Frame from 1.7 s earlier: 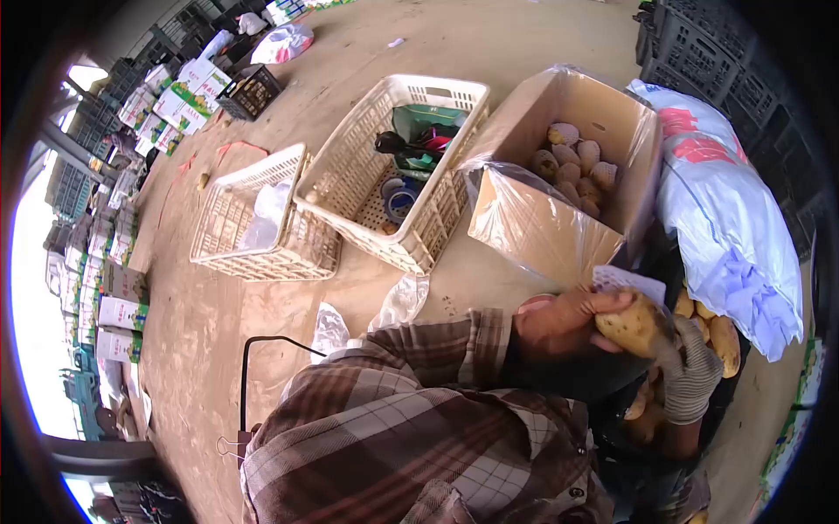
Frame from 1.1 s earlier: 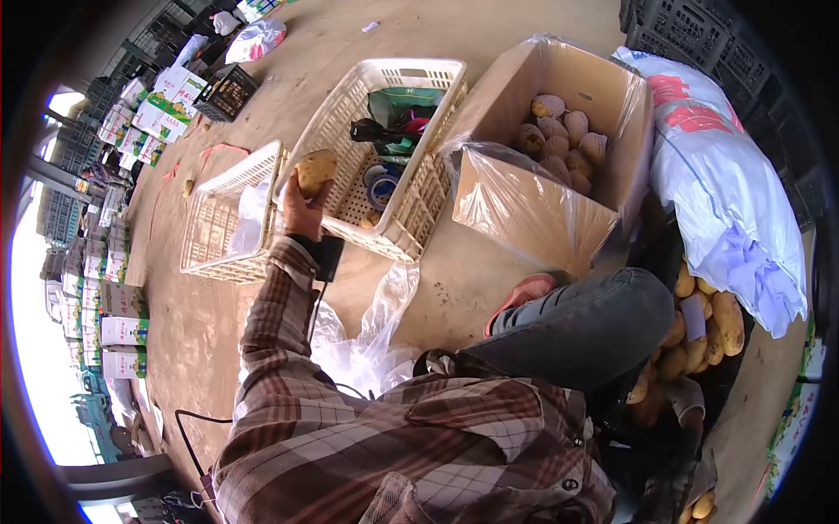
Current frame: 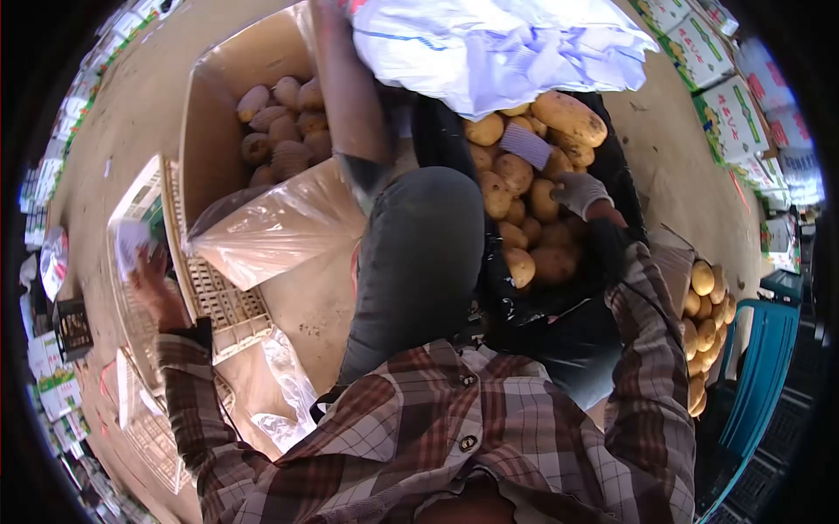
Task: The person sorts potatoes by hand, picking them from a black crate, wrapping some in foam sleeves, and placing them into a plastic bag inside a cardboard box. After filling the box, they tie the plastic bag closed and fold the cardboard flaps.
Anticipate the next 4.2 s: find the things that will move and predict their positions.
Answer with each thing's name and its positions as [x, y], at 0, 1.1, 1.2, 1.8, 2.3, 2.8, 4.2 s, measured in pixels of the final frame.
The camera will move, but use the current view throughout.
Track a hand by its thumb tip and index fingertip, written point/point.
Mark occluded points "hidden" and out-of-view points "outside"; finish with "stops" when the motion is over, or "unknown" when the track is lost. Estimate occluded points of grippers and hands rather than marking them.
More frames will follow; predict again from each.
yellow potato: hidden [586, 175] [637, 178] [712, 384] hidden hidden hidden
yellow potato: hidden hidden hidden hidden hidden [616, 208] [727, 371]
lilac foam sleeve: [132, 245] [544, 226] [548, 223] [547, 208] [552, 217] [586, 177] [534, 225]
left hand: [148, 258]/[143, 251] [535, 242]/[540, 233] [536, 241]/[541, 233] [541, 231]/[551, 217] [534, 235]/[543, 220] [595, 192]/[595, 186] [520, 250]/[520, 237]
right hand: [556, 192]/[559, 179] [579, 189]/[592, 187] [628, 193]/[640, 187] [704, 395]/[720, 383] [645, 277]/[650, 250] [619, 215]/[609, 197] [722, 371]/[732, 371]

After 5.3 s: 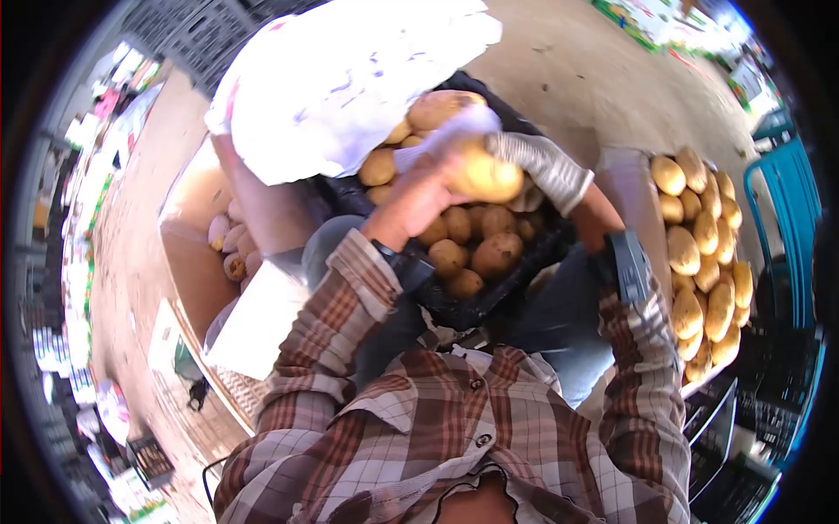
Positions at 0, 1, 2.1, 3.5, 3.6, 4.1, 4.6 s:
yellow potato: [482, 173] [228, 215] hidden hidden hidden hidden hidden
yellow potato: hidden [403, 176] [423, 180] [319, 245] [291, 233] hidden hidden
lilac foam sleeve: [465, 130] [228, 212] hidden hidden hidden hidden hidden
lilac foam sleeve: hidden hidden [374, 177] [325, 230] [291, 236] hidden hidden
left hand: [452, 146]/[471, 133] [224, 225]/[216, 209] [369, 156]/[361, 151] [332, 261]/[298, 234] [301, 248]/[261, 226] [325, 138]/[326, 126] [330, 136]/[330, 132]
right hand: [507, 129]/[492, 153] [367, 241]/[367, 226] [410, 185]/[433, 166] [360, 261]/[355, 259] [337, 292]/[336, 284] [485, 216]/[492, 208] [481, 225]/[485, 214]

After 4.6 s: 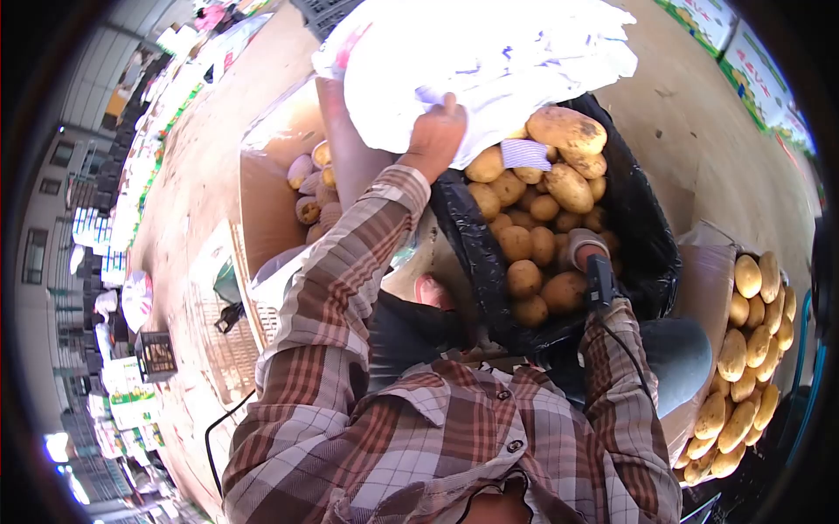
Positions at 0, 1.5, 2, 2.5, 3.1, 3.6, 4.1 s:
yellow potato: hidden hidden hidden hidden [512, 241] [548, 194] [467, 234]
lilac foam sleeve: [526, 155] [526, 155] [537, 153] [509, 116] [487, 189] [445, 157] [513, 218]
lilac foam sleeve: [431, 97] [316, 181] hidden hidden hidden hidden hidden
left hand: [449, 119]/[449, 116] [300, 182]/[315, 161] [526, 164]/[533, 154] [507, 136]/[513, 132] [485, 187]/[482, 177] [444, 177]/[451, 170] [423, 231]/[469, 223]
right hand: [566, 256]/[572, 245] [437, 256]/[440, 245] [502, 250]/[508, 240] [508, 246]/[511, 231] [537, 228]/[509, 194] [574, 189]/[557, 176] [503, 200]/[487, 195]

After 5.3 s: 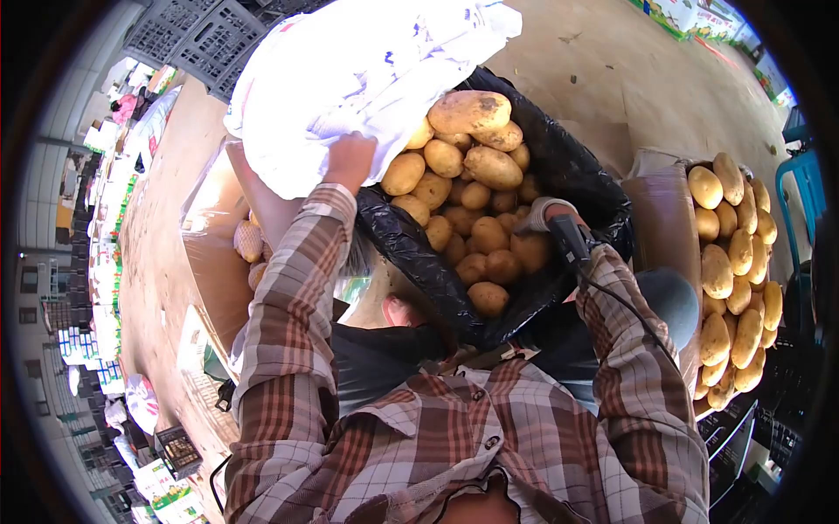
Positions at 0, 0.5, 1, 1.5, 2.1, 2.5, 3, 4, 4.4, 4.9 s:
large yellow potato: [530, 250] [517, 211] [436, 235] [367, 261] hidden hidden hidden hidden hidden hidden
yellow potato: hidden hidden hidden hidden hidden hidden [458, 196] [396, 225] [373, 254] [239, 263]
lilac foam sleeve: hidden [340, 145] [474, 243] [366, 244] hidden hidden hidden hidden hidden hidden
lilac foam sleeve: hidden hidden hidden hidden hidden hidden [371, 122] [404, 177] [389, 227] [238, 259]
left hand: [364, 146]/[367, 141] [346, 147]/[343, 144] [385, 242]/[439, 228] [355, 264]/[347, 245] [300, 218]/[295, 200] [364, 128]/[368, 127] [361, 123]/[360, 122] [358, 224]/[394, 200] [360, 252]/[351, 229] [235, 261]/[222, 247]
right hand: [517, 239]/[533, 222] [509, 214]/[513, 186] [452, 226]/[436, 210] [378, 272]/[375, 261] [474, 230]/[484, 214] [474, 242]/[484, 223] [455, 182]/[457, 173] [441, 172]/[429, 164] [400, 232]/[392, 218] [476, 196]/[479, 185]

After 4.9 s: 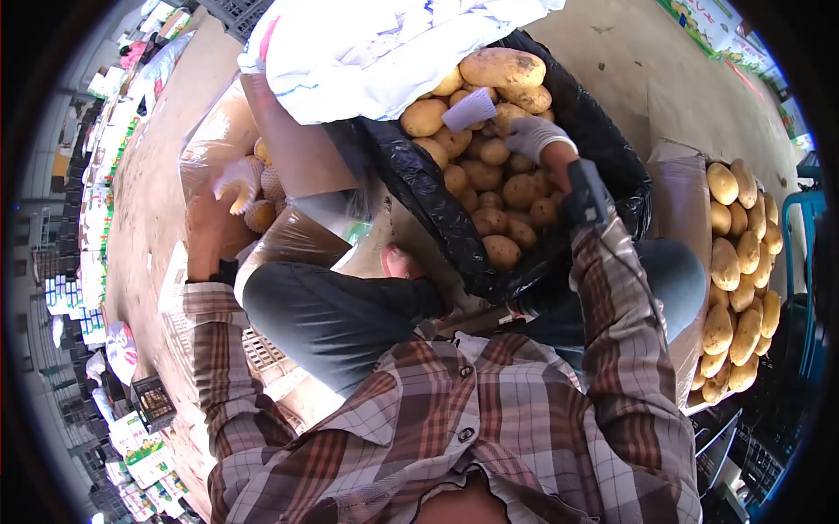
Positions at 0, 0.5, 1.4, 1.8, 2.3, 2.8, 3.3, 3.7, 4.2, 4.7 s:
lilac foam sleeve: hidden hidden hidden hidden hidden [410, 124] [418, 154] [445, 119] [458, 117] [465, 110]
lilac foam sleeve: hidden hidden hidden hidden hidden hidden hidden [453, 171] [498, 177] [498, 177]
left hand: [235, 182]/[223, 167] [414, 73]/[421, 65] [377, 46]/[392, 29] [366, 45]/[369, 43] [347, 30]/[340, 19] [410, 88]/[404, 82] [414, 152]/[412, 137] [436, 116]/[442, 103] [438, 125]/[440, 117] [462, 131]/[474, 138]
right hand: [501, 148]/[504, 139] [480, 159]/[478, 149] [514, 170]/[512, 168] [482, 193]/[481, 189] [500, 211]/[503, 201] [519, 123]/[517, 122] [533, 134]/[523, 133] [546, 127]/[513, 123] [543, 126]/[513, 119] [533, 119]/[511, 116]

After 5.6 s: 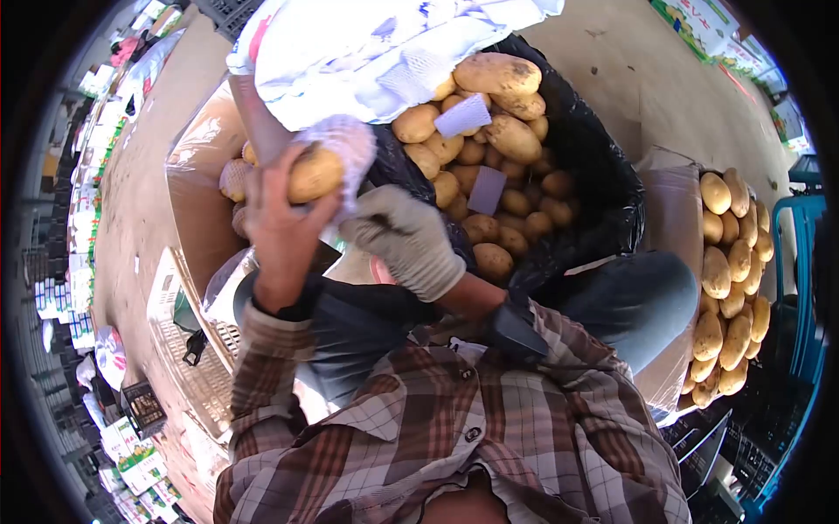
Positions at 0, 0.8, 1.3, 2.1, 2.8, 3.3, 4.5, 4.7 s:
oblong yellow potato: [416, 124] [405, 128] [423, 112] [410, 150] [206, 185] hidden hidden hidden
lilac foam sleeve: [463, 117] [463, 117] [480, 110] [454, 126] [203, 179] hidden hidden hidden
lilac foam sleeve: hidden hidden hidden hidden hidden hidden [390, 180] [410, 194]
left hand: [325, 184]/[298, 147] [383, 73]/[379, 70] [399, 80]/[391, 74] [371, 149]/[411, 137] [214, 192]/[214, 180] [368, 78]/[369, 77] [373, 154]/[370, 160] [394, 177]/[385, 170]
right hand: [355, 233]/[360, 216] [399, 145]/[411, 108] [416, 123]/[429, 107] [447, 142]/[433, 139] [392, 157]/[399, 141] [424, 128]/[442, 108] [491, 142]/[495, 125] [437, 171]/[428, 145]

